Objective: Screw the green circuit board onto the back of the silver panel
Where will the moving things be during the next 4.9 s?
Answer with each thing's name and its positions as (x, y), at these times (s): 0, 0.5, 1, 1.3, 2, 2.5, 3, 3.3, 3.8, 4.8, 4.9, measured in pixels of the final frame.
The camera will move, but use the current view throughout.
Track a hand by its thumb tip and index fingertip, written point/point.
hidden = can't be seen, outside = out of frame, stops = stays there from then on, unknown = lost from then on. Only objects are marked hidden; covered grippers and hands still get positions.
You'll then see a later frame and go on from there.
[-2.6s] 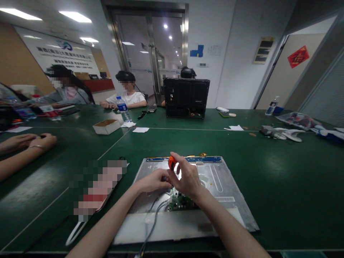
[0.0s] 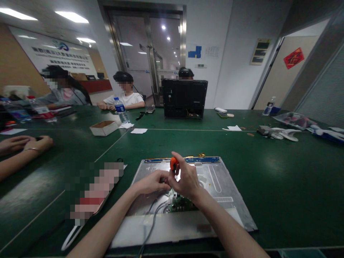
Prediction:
orange-handled screwdriver: (174, 168) (280, 158) (212, 154) (181, 163) (198, 161) (212, 168) (181, 163) (183, 162) (175, 167) (178, 166) (178, 166)
right hand: (172, 172)/(172, 154) (273, 151)/(284, 132) (209, 146)/(205, 149) (174, 159)/(180, 167) (193, 157)/(192, 149) (214, 169)/(211, 138) (171, 162)/(180, 169) (174, 163)/(181, 162) (168, 170)/(173, 162) (174, 168)/(176, 150) (173, 169)/(175, 150)

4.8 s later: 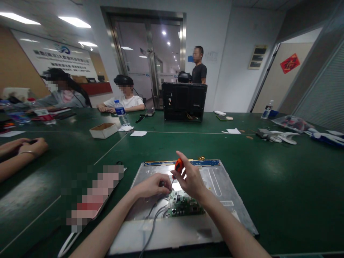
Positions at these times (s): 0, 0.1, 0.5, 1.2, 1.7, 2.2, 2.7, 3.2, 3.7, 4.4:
orange-handled screwdriver: (178, 169) (178, 169) (176, 170) (173, 172) (173, 171) (174, 170) (172, 169) (171, 170) (173, 169) (174, 169)
right hand: (174, 171)/(176, 153) (173, 172)/(176, 153) (172, 173)/(175, 152) (171, 177)/(170, 162) (171, 177)/(171, 158) (173, 177)/(172, 157) stops

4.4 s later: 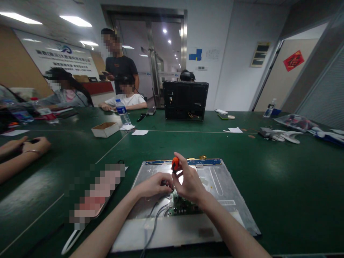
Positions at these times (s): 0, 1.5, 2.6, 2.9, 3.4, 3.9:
orange-handled screwdriver: (175, 168) (174, 169) (177, 167) (181, 165) (196, 165) (202, 167)
left hand: (172, 192)/(171, 192) (172, 193)/(170, 192) (171, 192)/(171, 191) (170, 183)/(169, 184) (154, 207)/(158, 208) (162, 210)/(163, 215)
right hand: (174, 177)/(174, 154) (174, 177)/(173, 154) (175, 173)/(177, 153) (178, 169)/(182, 151) (195, 161)/(203, 156) (201, 163)/(208, 158)

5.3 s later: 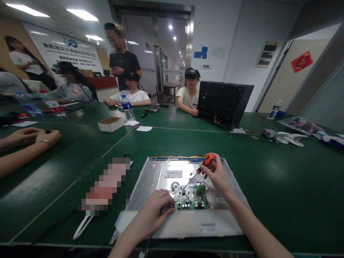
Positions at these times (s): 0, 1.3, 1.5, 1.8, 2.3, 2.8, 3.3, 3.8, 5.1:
orange-handled screwdriver: (200, 169) (182, 184) (180, 184) (180, 185) (180, 185) (180, 184) (180, 185) stops
right hand: (200, 166)/(207, 158) (181, 191)/(185, 170) (180, 191)/(184, 172) (178, 193)/(182, 173) (180, 193)/(182, 173) (180, 194)/(182, 172) (179, 194)/(181, 172) stops

